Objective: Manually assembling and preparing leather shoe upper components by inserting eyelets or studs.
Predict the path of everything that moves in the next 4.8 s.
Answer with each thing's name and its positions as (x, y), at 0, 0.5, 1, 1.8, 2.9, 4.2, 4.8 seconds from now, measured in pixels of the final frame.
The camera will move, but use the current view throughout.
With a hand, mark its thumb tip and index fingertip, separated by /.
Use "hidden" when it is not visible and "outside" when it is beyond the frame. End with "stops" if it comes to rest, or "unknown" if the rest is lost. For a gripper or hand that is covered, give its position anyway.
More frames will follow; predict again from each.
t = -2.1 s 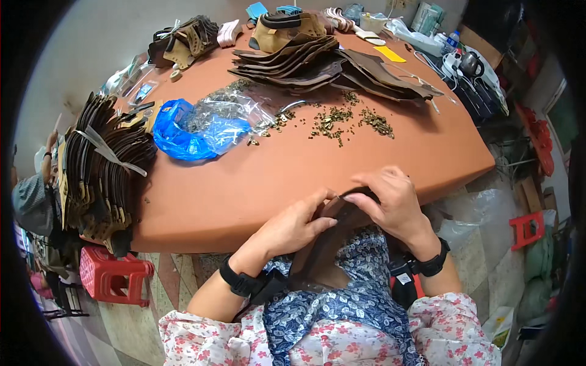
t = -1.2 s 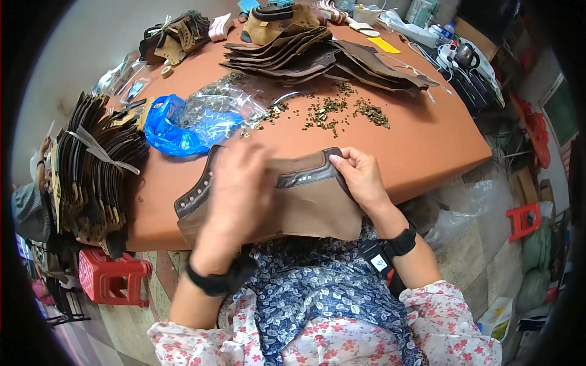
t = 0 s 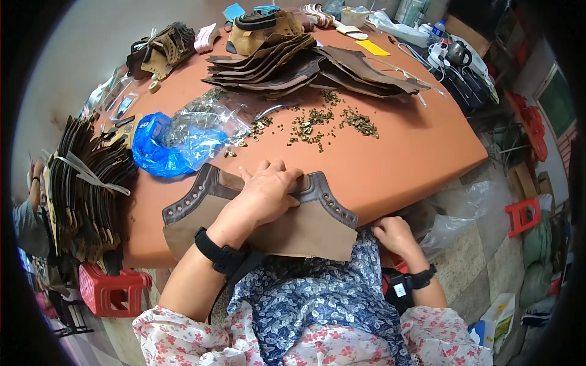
left hand: (291, 203)/(297, 174) (292, 206)/(297, 175) (294, 207)/(298, 175) (301, 186)/(297, 180) (309, 186)/(308, 181) stops
right hand: (375, 228)/(378, 229) (345, 131)/(344, 127) (340, 127)/(344, 127) (322, 182)/(325, 178) (318, 184)/(323, 181) (343, 143)/(341, 141) (331, 134)/(334, 133)

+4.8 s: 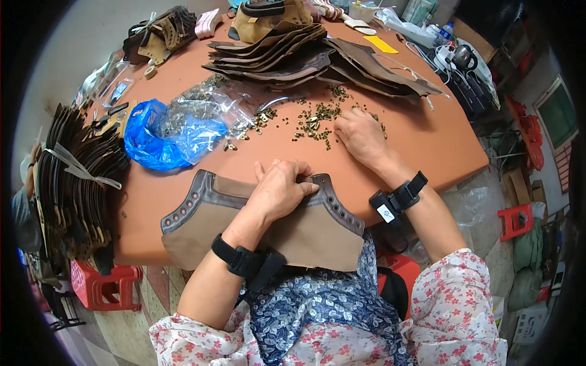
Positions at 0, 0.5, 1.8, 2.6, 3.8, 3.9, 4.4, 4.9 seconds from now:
small brass stud: hidden (338, 184) (325, 189) stops
right hand: (337, 131)/(340, 129) (342, 186)/(350, 183) (330, 194)/(333, 190) (335, 197)/(333, 191) (333, 193)/(333, 190) (332, 193)/(332, 188) (331, 193)/(334, 190) (332, 194)/(336, 192)

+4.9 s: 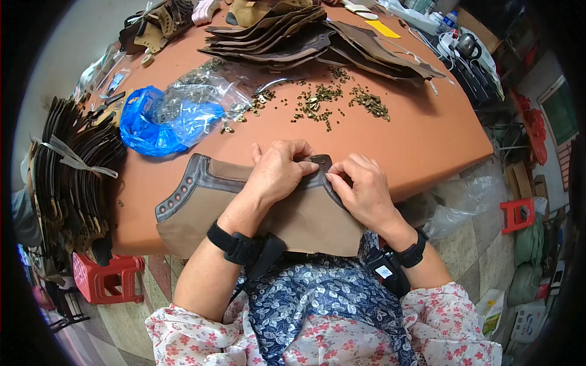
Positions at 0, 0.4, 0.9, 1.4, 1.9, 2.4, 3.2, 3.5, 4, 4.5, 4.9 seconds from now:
right hand: (332, 177)/(337, 175) (330, 172)/(335, 169) (327, 172)/(329, 169) (329, 174)/(335, 158) (330, 175)/(333, 171) (329, 172)/(335, 166) (331, 174)/(336, 170) (331, 172)/(335, 166) (327, 171)/(330, 168) (331, 174)/(334, 170) (333, 174)/(337, 171)

